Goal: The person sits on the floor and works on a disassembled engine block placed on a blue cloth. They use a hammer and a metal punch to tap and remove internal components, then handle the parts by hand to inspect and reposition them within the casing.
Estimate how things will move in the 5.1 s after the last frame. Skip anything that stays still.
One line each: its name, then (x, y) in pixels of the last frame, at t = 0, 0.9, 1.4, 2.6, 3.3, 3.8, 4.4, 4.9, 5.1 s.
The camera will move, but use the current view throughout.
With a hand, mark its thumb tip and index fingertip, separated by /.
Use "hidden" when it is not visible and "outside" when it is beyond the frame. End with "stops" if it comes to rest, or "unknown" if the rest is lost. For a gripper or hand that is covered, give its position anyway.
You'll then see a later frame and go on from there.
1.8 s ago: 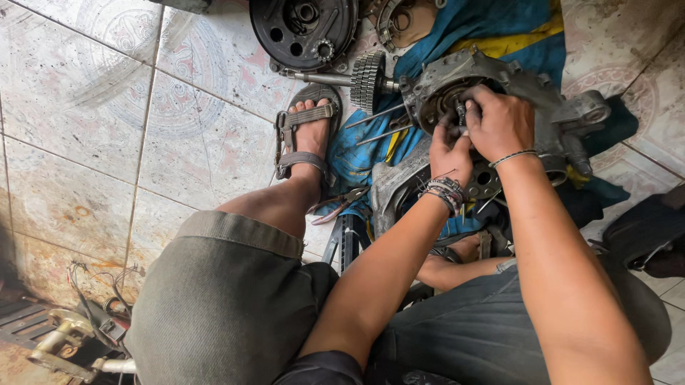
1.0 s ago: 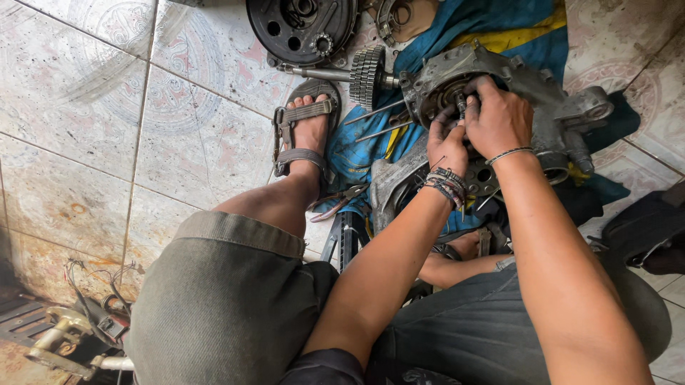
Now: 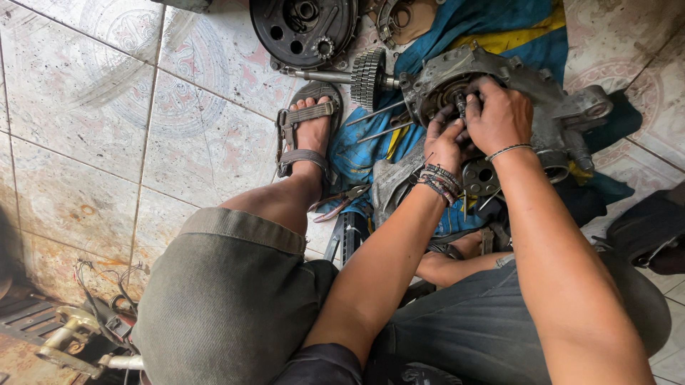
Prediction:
left hand: (461, 119)/(452, 109) (454, 113)/(448, 103) (454, 113)/(448, 104) (456, 111)/(458, 102) (449, 99)/(446, 83) (448, 97)/(442, 52) (448, 94)/(450, 59) (431, 101)/(419, 64) (431, 90)/(428, 56)
right hand: (473, 97)/(470, 93) (458, 99)/(465, 113) (467, 97)/(466, 89) (483, 93)/(485, 88) (473, 109)/(478, 97) (449, 97)/(465, 115) (459, 96)/(462, 116) (447, 98)/(464, 116) (454, 91)/(460, 114)

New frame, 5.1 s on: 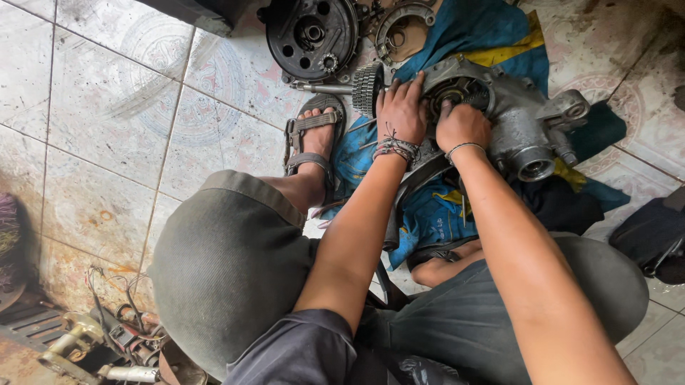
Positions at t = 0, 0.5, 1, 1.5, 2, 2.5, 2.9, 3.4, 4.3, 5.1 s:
left hand: (426, 101)/(421, 71) (427, 103)/(422, 73) (448, 130)/(441, 114) (449, 116)/(448, 106) (446, 110)/(445, 114) (444, 113)/(445, 112) (446, 110)/(449, 108) (448, 113)/(447, 99) (443, 149)/(442, 121) (441, 145)/(444, 111)
right hand: (446, 101)/(454, 123) (452, 101)/(441, 126) (469, 109)/(464, 98) (461, 111)/(456, 94) (463, 118)/(456, 100) (465, 110)/(457, 98) (474, 106)/(472, 96) (456, 118)/(460, 113) (444, 108)/(455, 121) (447, 108)/(455, 125)

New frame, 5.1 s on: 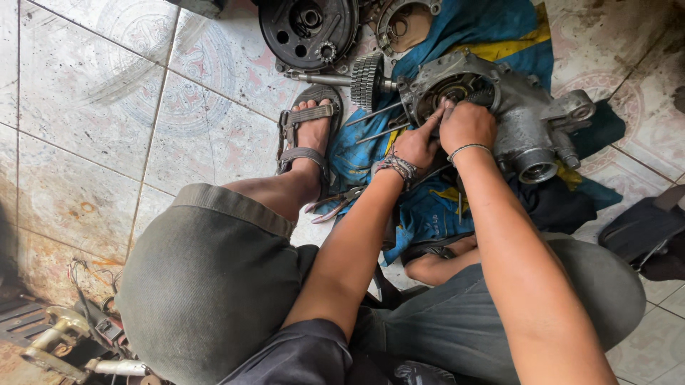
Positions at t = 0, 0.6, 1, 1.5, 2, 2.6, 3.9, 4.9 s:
grey metal engine casing: (501, 113) (503, 111) (503, 114) (501, 116) (500, 116) (499, 117) (490, 215) (499, 232)
left hand: (440, 142)/(445, 106) (450, 130)/(441, 109) (452, 128)/(444, 115) (454, 128)/(447, 114) (453, 126)/(444, 113) (453, 125)/(442, 112) (440, 91)/(432, 39) (402, 171)/(397, 137)
right hand: (449, 104)/(456, 121) (463, 97)/(469, 94) (461, 99)/(474, 95) (460, 100)/(471, 98) (459, 100)/(469, 99) (459, 102)/(468, 101) (611, 208)/(621, 197) (525, 224)/(526, 203)

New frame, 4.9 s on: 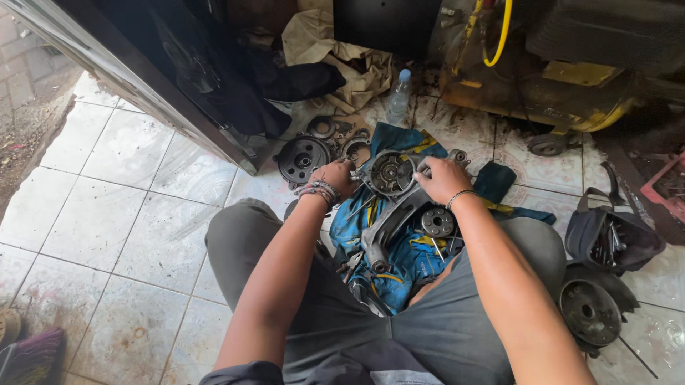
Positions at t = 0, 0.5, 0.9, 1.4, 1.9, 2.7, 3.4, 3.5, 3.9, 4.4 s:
grey metal engine casing: (415, 188) (408, 181) (412, 177) (415, 175) (413, 173) (418, 181) stops
long thin metal punch: (437, 248) (437, 248) (437, 248) (437, 248) (437, 248) hidden hidden hidden (427, 237) (423, 197)
left hand: (360, 183)/(353, 171) (373, 187)/(367, 179) (384, 186)/(377, 178) (381, 162)/(388, 146) (392, 161)/(397, 151) (390, 192)/(383, 184) (392, 214)/(389, 208) (388, 213)/(386, 208) (386, 203)/(382, 196) (379, 181)/(378, 183)
right hand: (418, 173)/(420, 171) (406, 163)/(410, 164) (413, 165)/(417, 167) (415, 170)/(419, 170) (411, 166)/(416, 168) (430, 240)/(437, 239) (424, 256)/(428, 255) (421, 262)/(424, 259) (432, 248)/(426, 246) (454, 206)/(444, 201)

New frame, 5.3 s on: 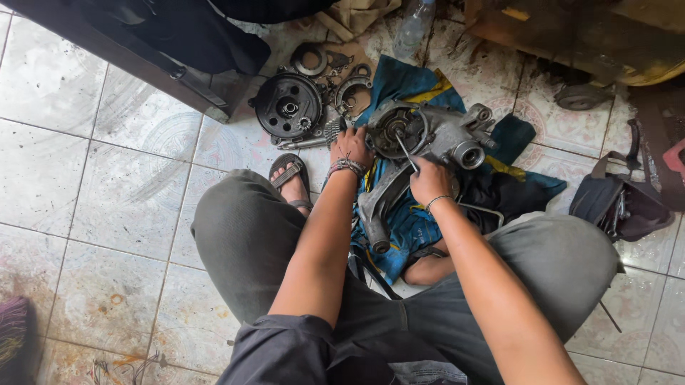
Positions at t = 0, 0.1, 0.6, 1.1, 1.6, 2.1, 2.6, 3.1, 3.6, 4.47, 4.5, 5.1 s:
long thin metal punch: (409, 156) (407, 154) (400, 148) (398, 148) (395, 152) (393, 155) (390, 157) (384, 151) (377, 174) (399, 159) (400, 159) (417, 135)
left hand: (373, 151)/(365, 128) (373, 145)/(366, 118) (377, 135)/(374, 112) (384, 133)/(374, 116) (389, 131)/(373, 119) (388, 131)/(372, 113) (387, 132)/(369, 114) (384, 133)/(366, 114) (379, 135)/(364, 116) (383, 136)/(368, 115) stops
right hand: (416, 170)/(409, 158) (415, 170)/(407, 157) (404, 171)/(402, 155) (401, 174)/(400, 155) (398, 177)/(397, 154) (395, 169)/(395, 154) (392, 168)/(391, 158) (367, 169)/(369, 157) (374, 181)/(374, 171) (407, 177)/(402, 160) (408, 177)/(403, 160) (431, 142)/(422, 138)

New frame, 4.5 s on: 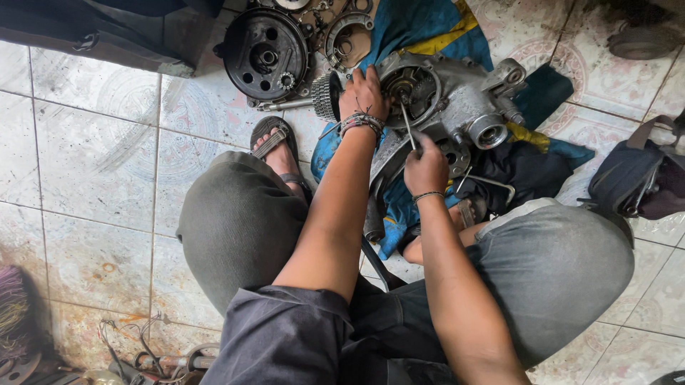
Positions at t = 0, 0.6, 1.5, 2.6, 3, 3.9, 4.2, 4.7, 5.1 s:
long thin metal punch: (409, 128) (431, 104) (408, 122) (400, 142) stops
dark-headed hammer: hidden hidden hidden hidden hidden hidden hidden (488, 185) (424, 214)
left hand: (389, 97)/(371, 69) (391, 99)/(372, 71) (380, 91)/(371, 69) (400, 129)/(395, 129) (401, 129)/(395, 128) (399, 126)/(394, 127) (400, 126)/(393, 128) (401, 123)/(397, 123) (401, 122)/(398, 121)
right hand: (417, 155)/(412, 132) (450, 120)/(439, 111) (425, 141)/(410, 121) (409, 202)/(420, 212) (411, 210)/(418, 215) (469, 180)/(473, 184) (472, 180)/(470, 179) (510, 188)/(515, 188) (444, 213)/(450, 215)

